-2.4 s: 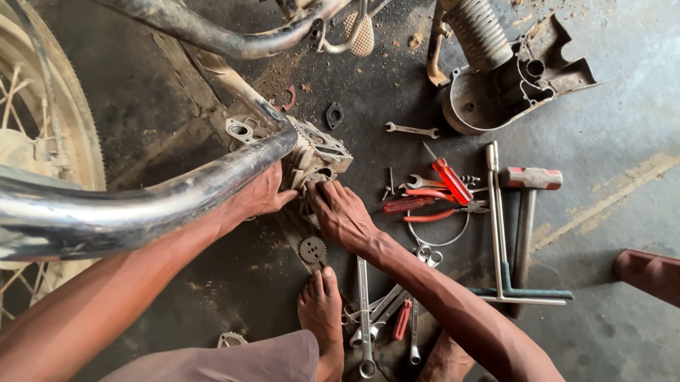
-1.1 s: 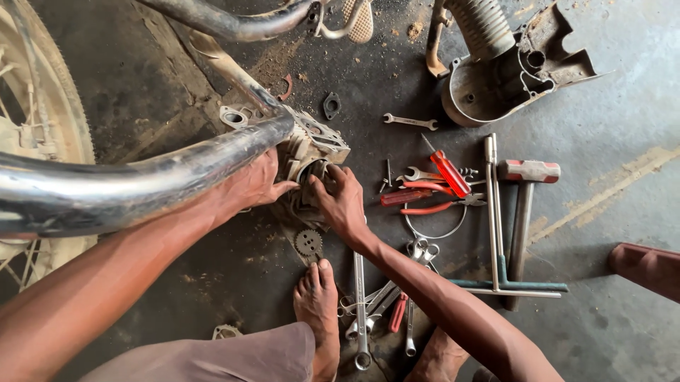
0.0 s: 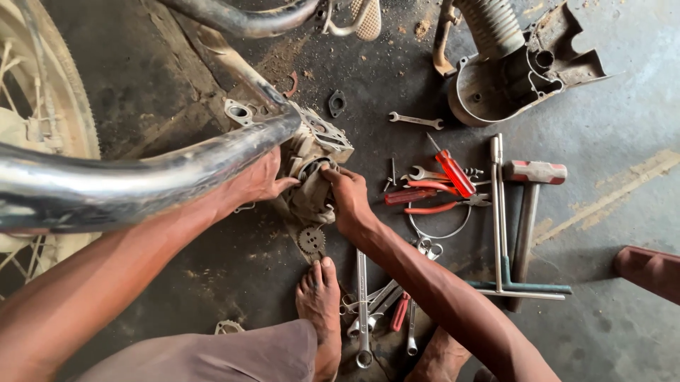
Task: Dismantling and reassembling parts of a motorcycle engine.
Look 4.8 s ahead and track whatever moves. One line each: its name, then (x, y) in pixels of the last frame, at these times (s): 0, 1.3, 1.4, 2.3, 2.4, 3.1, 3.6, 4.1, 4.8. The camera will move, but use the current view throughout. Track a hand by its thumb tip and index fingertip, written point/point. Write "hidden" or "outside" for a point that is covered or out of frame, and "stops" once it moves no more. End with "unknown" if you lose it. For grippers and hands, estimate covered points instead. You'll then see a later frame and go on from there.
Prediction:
left hand: (296, 183)/(272, 136) (301, 184)/(276, 135) (300, 183)/(275, 135) (298, 186)/(274, 136) (295, 184)/(276, 135) (294, 181)/(260, 128) (294, 184)/(270, 134) (287, 183)/(273, 137) (299, 183)/(268, 129)
right hand: (325, 167)/(318, 172) (320, 182)/(320, 169) (319, 181)/(320, 176) (320, 175)/(318, 169) (314, 178)/(314, 169) (321, 182)/(318, 168) (323, 180)/(328, 170) (309, 191)/(310, 167) (325, 192)/(312, 174)

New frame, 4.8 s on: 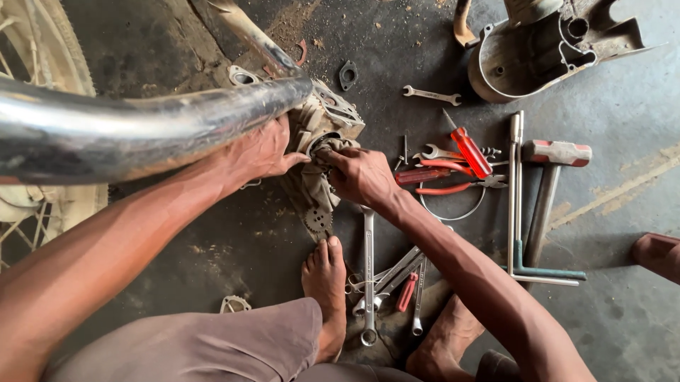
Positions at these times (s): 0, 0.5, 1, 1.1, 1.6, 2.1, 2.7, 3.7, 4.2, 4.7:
silver cylinder head with intake pipe: (317, 119) (315, 118) (318, 116) (318, 116) (317, 118) (320, 118) (317, 115) (327, 117) (333, 118) (334, 123)
dirty beige rag: (319, 173) (317, 171) (320, 170) (320, 171) (317, 178) (319, 178) (321, 179) (337, 164) (340, 163) (358, 195)
left hand: (305, 160)/(273, 102) (304, 161)/(274, 100) (304, 160)/(279, 105) (304, 158)/(280, 104) (302, 158)/(281, 105) (305, 160)/(275, 103) (304, 159)/(272, 104) (315, 153)/(289, 114) (312, 155)/(297, 126) (315, 162)/(290, 117)
right hand: (334, 170)/(320, 151) (326, 179)/(313, 147) (331, 169)/(321, 147) (329, 165)/(323, 145) (328, 164)/(325, 151) (327, 161)/(328, 147) (337, 162)/(330, 147) (356, 153)/(351, 148) (353, 142)/(356, 143) (373, 236)/(374, 232)

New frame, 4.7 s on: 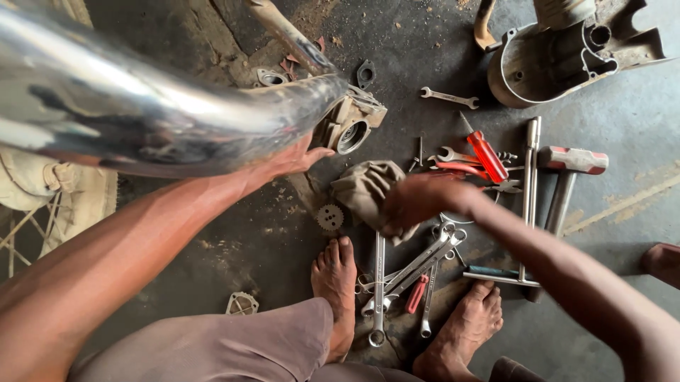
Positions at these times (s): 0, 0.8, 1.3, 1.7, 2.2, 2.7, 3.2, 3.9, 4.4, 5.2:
silver cylinder head with intake pipe: (346, 118) (338, 112) (335, 121) (315, 136) (164, 90) (129, 140) (164, 125) (145, 119) (147, 107) (153, 134)
dirty beige rag: (369, 191) (366, 192) (369, 196) (373, 203) (367, 210) (371, 216) (369, 219) (380, 234) stops
thin grey engine gasket: (255, 171) (255, 171) (255, 171) (255, 171) (255, 171) (255, 171) (255, 171) (255, 171) (255, 171) (264, 185)
left hand: (326, 156)/(302, 111) (279, 109)/(308, 95) (323, 71)/(328, 80) (301, 81)/(319, 95) (166, 2)/outside outside/(162, 16) (168, 52)/(162, 58) (118, 63)/(116, 74) (135, 65)/(105, 62) (279, 122)/(271, 118)
right hand: (383, 233)/(384, 228) (359, 240)/(377, 229) (361, 243)/(376, 233) (362, 250)/(374, 237) (348, 253)/(362, 249) (335, 255)/(341, 246) (333, 268)/(322, 246) (307, 159)/(299, 148) (309, 159)/(304, 150) (292, 175)/(290, 167)

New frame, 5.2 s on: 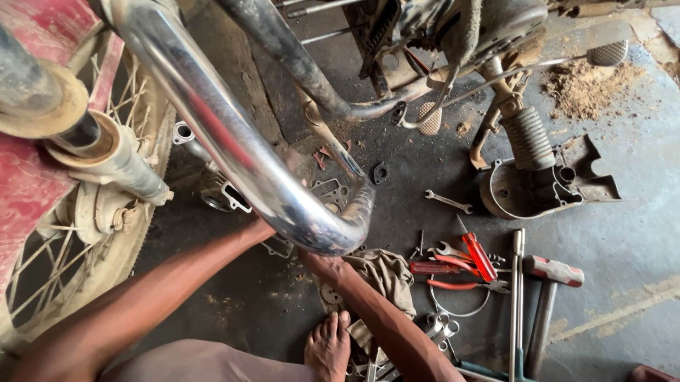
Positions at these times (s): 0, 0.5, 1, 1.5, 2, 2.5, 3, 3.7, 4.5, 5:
thin grey engine gasket: (330, 194) (326, 197) (319, 231) (323, 220) (320, 216) stops
left hand: (306, 192)/(299, 187) (303, 209)/(318, 202) (234, 92)/(255, 92) outside outside outside outside (231, 2)/outside (239, 23)/(246, 30) (252, 3)/(261, 17)
right hand: (307, 238)/(306, 230) (325, 230)/(322, 211) (320, 238)/(319, 220) (342, 238)/(346, 222) (345, 238)/(347, 222) (342, 236)/(343, 220) (345, 226)/(346, 213) (342, 229)/(342, 216) stops

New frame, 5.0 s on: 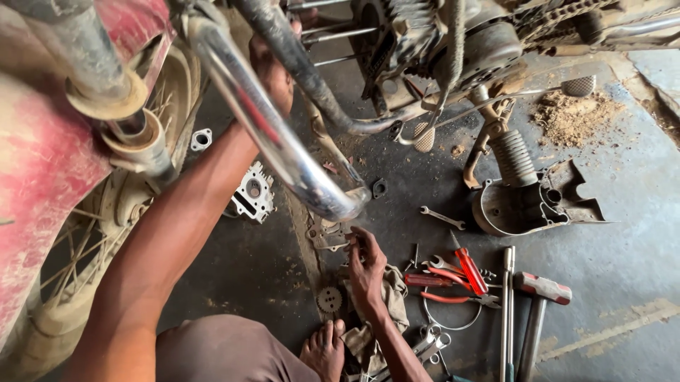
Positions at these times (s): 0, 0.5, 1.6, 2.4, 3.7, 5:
thin grey engine gasket: hidden (284, 9) (282, 8) (284, 17) (302, 32) (318, 29)
left hand: (286, 40)/(293, 51) (291, 25)/outside (287, 9)/outside (291, 11)/outside (292, 1)/outside (336, 66)/outside

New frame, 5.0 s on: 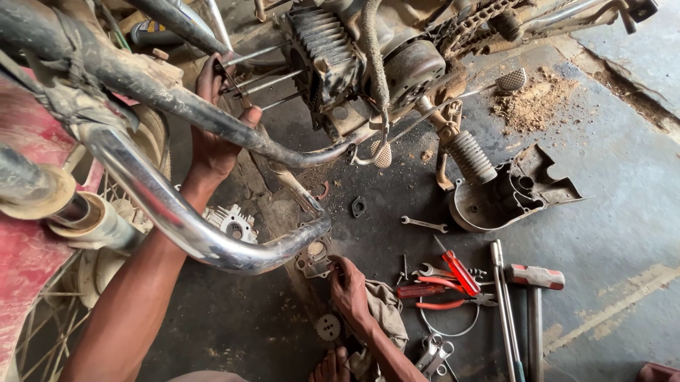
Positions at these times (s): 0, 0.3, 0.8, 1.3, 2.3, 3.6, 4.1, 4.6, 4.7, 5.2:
left hand: (260, 117)/(213, 54) (265, 122)/(216, 57) (264, 121)/(223, 55) (275, 120)/(229, 53) (277, 138)/(241, 72) (300, 116)/(276, 66) (306, 119)/(287, 65) (265, 102)/(259, 92) (219, 83)/(221, 85) (282, 59)/(265, 41)

